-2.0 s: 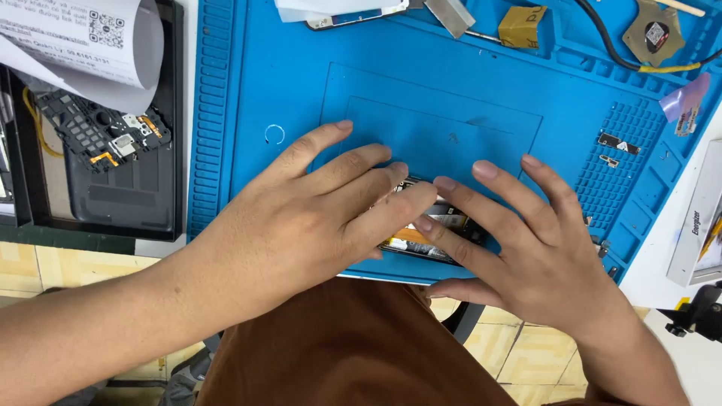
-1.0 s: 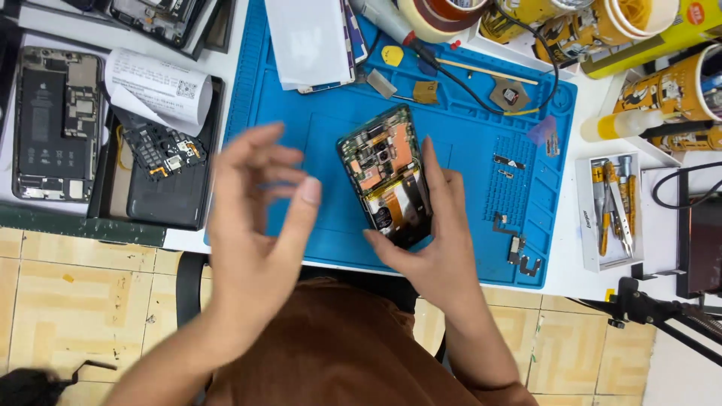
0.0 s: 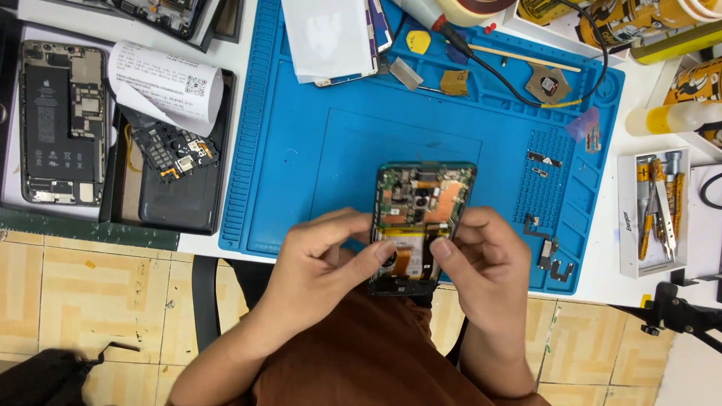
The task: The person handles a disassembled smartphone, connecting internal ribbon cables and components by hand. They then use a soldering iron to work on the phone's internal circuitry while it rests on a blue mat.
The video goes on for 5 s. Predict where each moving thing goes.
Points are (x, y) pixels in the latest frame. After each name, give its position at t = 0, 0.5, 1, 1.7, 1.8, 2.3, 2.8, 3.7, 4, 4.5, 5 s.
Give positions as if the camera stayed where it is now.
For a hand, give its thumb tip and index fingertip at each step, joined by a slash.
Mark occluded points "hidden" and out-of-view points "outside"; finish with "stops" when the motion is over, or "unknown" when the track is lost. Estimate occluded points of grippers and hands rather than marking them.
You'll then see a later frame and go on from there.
left hand: (386, 250)/(397, 224) (395, 251)/(385, 237) (404, 255)/(393, 242) (401, 249)/(396, 236) (396, 246)/(391, 231) (393, 252)/(387, 233) (394, 257)/(385, 241) (397, 254)/(391, 235) (393, 253)/(383, 237) (392, 248)/(391, 231) (386, 248)/(385, 227)
right hand: (438, 241)/(454, 229) (437, 251)/(446, 238) (417, 243)/(442, 224) (415, 245)/(448, 231) (422, 251)/(443, 215) (438, 234)/(449, 226) (438, 236)/(450, 231) (409, 250)/(455, 205) (406, 250)/(449, 197) (405, 252)/(454, 195) (407, 254)/(451, 190)

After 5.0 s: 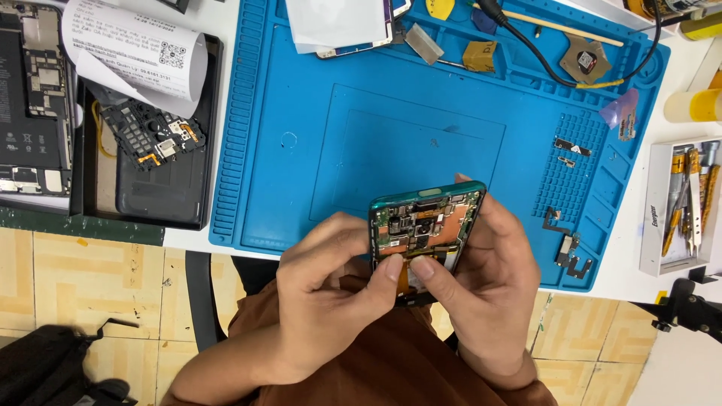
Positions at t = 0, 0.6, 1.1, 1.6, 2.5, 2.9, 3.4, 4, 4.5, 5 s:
teal smartphone with exposed internals: (421, 245) (417, 242) (420, 238) (430, 248) (415, 248) (420, 243) (409, 239) (414, 245) (411, 246) (402, 247)
left hand: (397, 259)/(396, 235) (401, 255)/(396, 237) (403, 257)/(398, 240) (407, 271)/(407, 241) (402, 258)/(388, 257) (398, 258)/(399, 243) (392, 245)/(395, 235) (433, 253)/(428, 238) (436, 255)/(420, 235) (424, 255)/(410, 242)
right hand: (419, 263)/(473, 191) (413, 259)/(464, 195) (413, 253)/(468, 193) (422, 263)/(483, 201) (411, 264)/(458, 199) (424, 259)/(468, 187) (441, 253)/(462, 195) (437, 258)/(468, 213) (436, 261)/(464, 213) (431, 269)/(457, 218)

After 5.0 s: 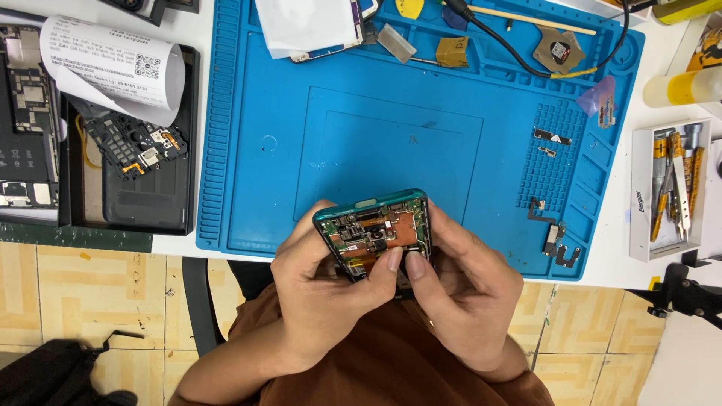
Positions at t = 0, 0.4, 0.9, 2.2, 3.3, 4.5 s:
left hand: (399, 247)/(384, 235) (401, 249)/(382, 240) (401, 251)/(390, 230) (391, 263)/(381, 240) (391, 254)/(383, 239) (391, 246)/(373, 238)
right hand: (409, 261)/(432, 210) (409, 261)/(431, 209) (408, 254)/(435, 207) (408, 251)/(431, 202) (403, 258)/(426, 208) (399, 254)/(419, 204)

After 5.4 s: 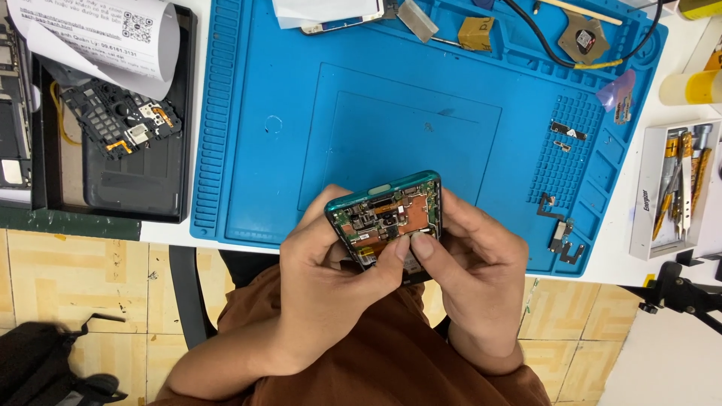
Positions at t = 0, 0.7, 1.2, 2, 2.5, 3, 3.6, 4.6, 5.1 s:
teal smartphone with exposed internals: (389, 229) (385, 233) (385, 235) (390, 229) (393, 236) (389, 238) (388, 238) (383, 241) (382, 244)
left hand: (410, 240)/(400, 222) (406, 242)/(394, 241) (411, 243)/(394, 241) (407, 238)/(402, 217) (407, 248)/(401, 229) (407, 248)/(402, 227) (414, 247)/(403, 224) (407, 249)/(402, 227) (409, 254)/(403, 250)
right hand: (418, 245)/(441, 191) (417, 248)/(437, 198) (422, 250)/(437, 201) (424, 246)/(448, 194) (425, 253)/(451, 201) (422, 258)/(449, 210) (426, 254)/(443, 205) (417, 251)/(434, 208) (418, 253)/(436, 209)

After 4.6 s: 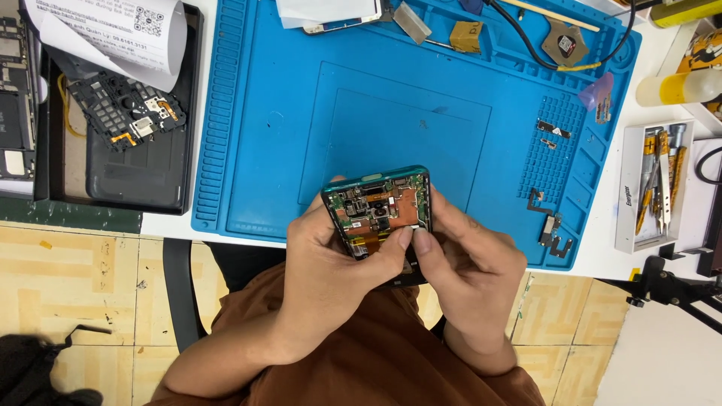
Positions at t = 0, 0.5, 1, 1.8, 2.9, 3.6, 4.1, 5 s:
teal smartphone with exposed internals: (384, 226) (383, 228) (388, 221) (422, 190) (423, 186) (420, 188) (417, 188) outside
left hand: (407, 232)/(402, 210) (409, 235)/(404, 231) (411, 231)/(407, 203) (359, 240)/(390, 151) (384, 226)/(411, 167) (382, 225)/(408, 167) (373, 212)/(409, 170) outside
right hand: (416, 235)/(432, 193) (417, 237)/(434, 195) (421, 221)/(434, 181) (432, 236)/(428, 144) (434, 226)/(432, 167) (431, 221)/(422, 194) (429, 228)/(426, 183) outside/(359, 352)

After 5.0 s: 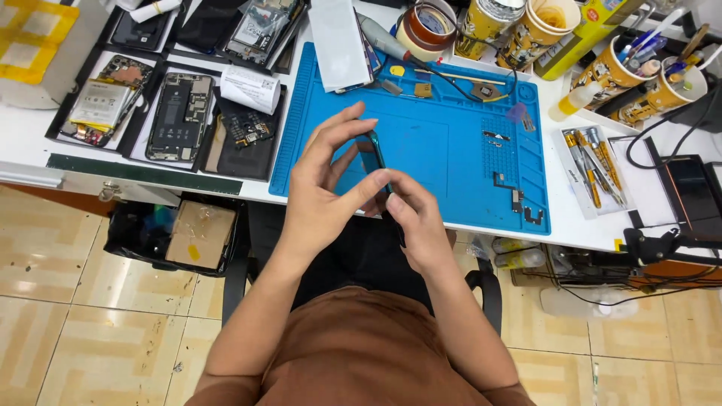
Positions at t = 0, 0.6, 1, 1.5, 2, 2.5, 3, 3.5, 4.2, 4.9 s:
teal smartphone with exposed internals: (380, 183) (395, 163) (400, 171) (442, 144) (450, 158) (414, 242) (417, 247) (414, 137) (413, 147) (405, 135)
left hand: (386, 173)/(375, 127) (330, 201)/(337, 139) (353, 215)/(349, 151) outside (388, 245)/(375, 258) (389, 319)/(363, 195) (423, 312)/(389, 191) (389, 154)/(383, 106) (387, 166)/(383, 122) (228, 113)/(207, 74)
right hand: (388, 195)/(368, 176) (379, 185)/(425, 140) (384, 194)/(432, 146) (471, 157)/(405, 134) (486, 169)/(423, 139) (422, 278)/(406, 207) (409, 290)/(410, 204) (457, 134)/(404, 132) (459, 148)/(395, 151) (374, 139)/(432, 116)

